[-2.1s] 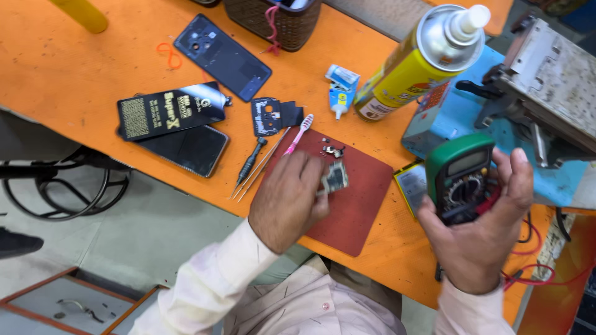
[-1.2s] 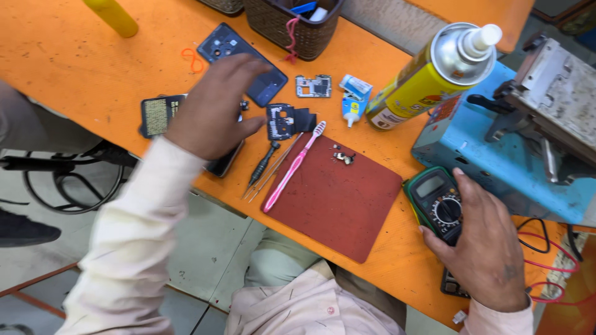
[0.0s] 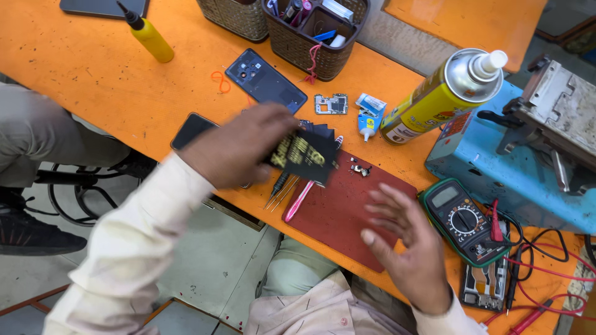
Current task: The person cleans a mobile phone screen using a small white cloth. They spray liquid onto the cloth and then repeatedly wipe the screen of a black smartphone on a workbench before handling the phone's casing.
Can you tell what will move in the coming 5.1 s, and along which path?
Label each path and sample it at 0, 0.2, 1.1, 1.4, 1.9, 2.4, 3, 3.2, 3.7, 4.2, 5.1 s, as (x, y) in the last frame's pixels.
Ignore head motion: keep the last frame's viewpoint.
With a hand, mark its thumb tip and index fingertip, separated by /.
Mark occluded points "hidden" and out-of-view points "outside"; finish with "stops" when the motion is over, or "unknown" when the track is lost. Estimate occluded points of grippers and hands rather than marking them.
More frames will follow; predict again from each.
black Super X screen protector pack: (296, 152) (352, 209) (412, 233) (407, 241) (407, 242) (413, 245) (392, 271) (396, 268) (406, 261) (428, 244) (436, 226)
black smartphone: (203, 138) (203, 138) (249, 157) (251, 163) (248, 160) (255, 171) (261, 170) (268, 171) (271, 172) (271, 169) (253, 171)
clear ribbed phone case: hidden hidden hidden hidden hidden (259, 183) (266, 174) (275, 174) (280, 183) (282, 181) (245, 166)
left hand: (263, 170)/(296, 127) (306, 214)/(351, 174) (225, 188)/(259, 144) (225, 183)/(262, 146) (227, 191)/(265, 152) (241, 201)/(277, 159) (248, 197)/(265, 160) (259, 202)/(280, 160) (261, 202)/(295, 157) (262, 204)/(297, 152) (259, 217)/(304, 171)
right hand: (368, 233)/(385, 190) (368, 209)/(360, 198) (443, 256)/(443, 241) (435, 264)/(432, 255) (438, 265)/(437, 252) (445, 271)/(443, 254) (420, 292)/(418, 279) (425, 289)/(435, 272) (419, 284)/(454, 257) (428, 260)/(475, 231) (282, 197)/(279, 180)

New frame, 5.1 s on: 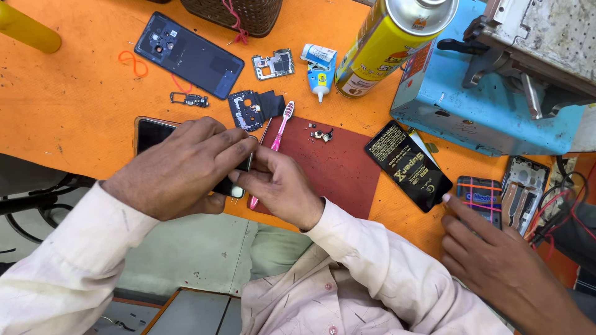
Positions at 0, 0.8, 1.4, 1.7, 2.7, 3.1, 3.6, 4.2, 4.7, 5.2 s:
black smartphone: (191, 156) (303, 194) (323, 189) (334, 195) (321, 188) stops
wooden drawer: hidden hidden hidden hidden (104, 177) (92, 184) (89, 206) stops
left hand: (216, 205)/(250, 141) (338, 233)/(372, 191) (362, 209)/(377, 182) (338, 228)/(356, 179) (116, 159)/(86, 155) (113, 190)/(84, 172) (84, 249)/(50, 240) (202, 210)/(201, 205) (208, 199)/(210, 197) (163, 220)/(165, 219)
right hand: (235, 176)/(228, 156) (410, 206)/(402, 162) (385, 207)/(403, 180) (385, 207)/(403, 182) (316, 246)/(326, 210) (320, 240)/(332, 203) (320, 241)/(334, 203) (324, 235)/(335, 201) stops

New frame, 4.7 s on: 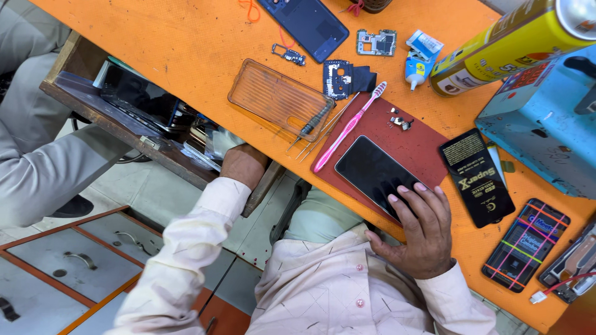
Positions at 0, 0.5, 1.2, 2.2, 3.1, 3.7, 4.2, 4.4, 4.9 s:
wooden drawer: (160, 126) (160, 126) (160, 126) (160, 126) (160, 126) (160, 126) (169, 149) (170, 143) (177, 105)
small white cloth: hidden hidden hidden hidden (205, 164) (352, 208) (450, 215) (449, 215) (452, 211)
left hand: (259, 157)/(260, 156) (220, 160)/(222, 161) (217, 177)/(203, 181) (245, 175)/(243, 177) (194, 176)/(208, 154) (322, 202)/(328, 188) (159, 181)/(144, 165) (171, 174)/(150, 169) (175, 120)/(162, 104)
right hand: (368, 227)/(393, 198) (369, 225)/(393, 195) (375, 218)/(395, 192) (375, 219)/(397, 193) (369, 228)/(392, 202) (355, 217)/(354, 201) (446, 221)/(446, 218) (446, 220)/(448, 217) (448, 214)/(452, 210)

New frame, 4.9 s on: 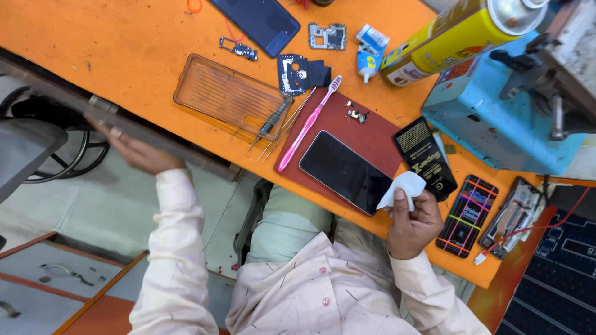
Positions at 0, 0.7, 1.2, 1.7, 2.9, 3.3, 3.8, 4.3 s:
small white cloth: (402, 190) (382, 203) (378, 197) (379, 186) (402, 207) (386, 192) stops
left hand: (113, 133)/(92, 116) (376, 226)/(372, 194) (362, 192)/(376, 195) (370, 183)/(358, 143) (402, 228)/(406, 198) (383, 189)/(387, 188) (372, 191)/(381, 185) (371, 189)/(388, 184)
right hand: (399, 193)/(402, 189) (388, 210)/(378, 206) (399, 204)/(392, 203) (404, 199)/(412, 186) (419, 213)/(413, 201) (418, 179)/(397, 174) (389, 197)/(391, 189) (389, 197)/(385, 182)

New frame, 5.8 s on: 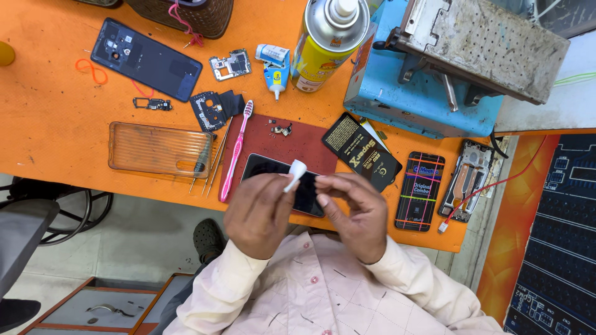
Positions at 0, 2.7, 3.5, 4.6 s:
small white cloth: (295, 174) hidden (264, 189) (245, 168)
right hand: (322, 196)/(324, 179) (303, 76)/(378, 18) (306, 216)/(322, 174) (300, 227)/(321, 175)

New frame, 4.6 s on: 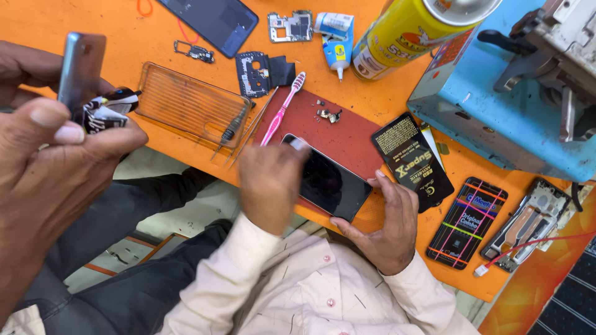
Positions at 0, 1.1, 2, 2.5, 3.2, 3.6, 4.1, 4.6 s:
small white cloth: (299, 144) (354, 177) (373, 191) (375, 179) (361, 192) (358, 205) (360, 202) (366, 200)
left hand: (300, 163)/(302, 155) (339, 190)/(344, 171) (365, 213)/(375, 192) (366, 207)/(373, 185) (343, 219)/(353, 196) (347, 230)/(356, 207) (348, 228)/(358, 205) (355, 225)/(365, 202)
right hand: (335, 222)/(380, 175) (341, 220)/(388, 172) (347, 216)/(404, 170) (347, 220)/(404, 172) (352, 222)/(399, 171) stops

